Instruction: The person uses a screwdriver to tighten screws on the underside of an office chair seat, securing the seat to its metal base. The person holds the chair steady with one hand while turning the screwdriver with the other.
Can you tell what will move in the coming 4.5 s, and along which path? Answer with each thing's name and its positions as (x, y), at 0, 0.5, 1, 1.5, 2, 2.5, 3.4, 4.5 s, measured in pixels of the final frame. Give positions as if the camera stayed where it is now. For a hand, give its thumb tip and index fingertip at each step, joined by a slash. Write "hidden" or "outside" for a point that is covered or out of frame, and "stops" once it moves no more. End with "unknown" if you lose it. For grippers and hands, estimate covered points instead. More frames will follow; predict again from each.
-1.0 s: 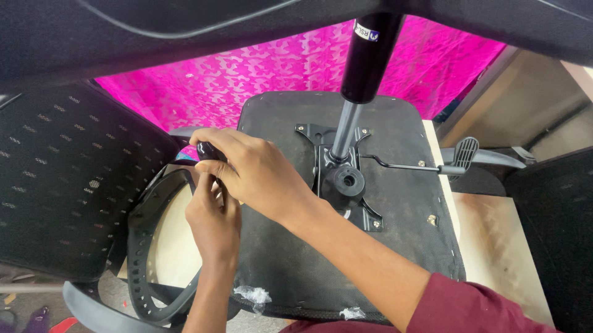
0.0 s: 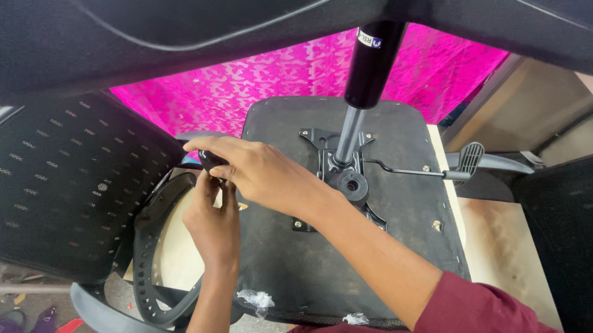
black-handled screwdriver: (213, 164) (210, 163) (209, 162) (253, 174) (341, 231) (363, 237) (355, 236) (355, 236)
left hand: (229, 180)/(218, 168) (226, 187)/(222, 174) (228, 190)/(221, 172) (253, 199)/(240, 180) (296, 240)/(290, 228) (329, 242)/(325, 233) (326, 209)/(306, 171) (328, 205)/(308, 164)
right hand: (213, 173)/(189, 141) (208, 171)/(189, 141) (204, 171)/(193, 137) (251, 174)/(257, 143) (370, 244)/(362, 220) (388, 251)/(385, 223) (387, 221)/(400, 175) (378, 216)/(395, 169)

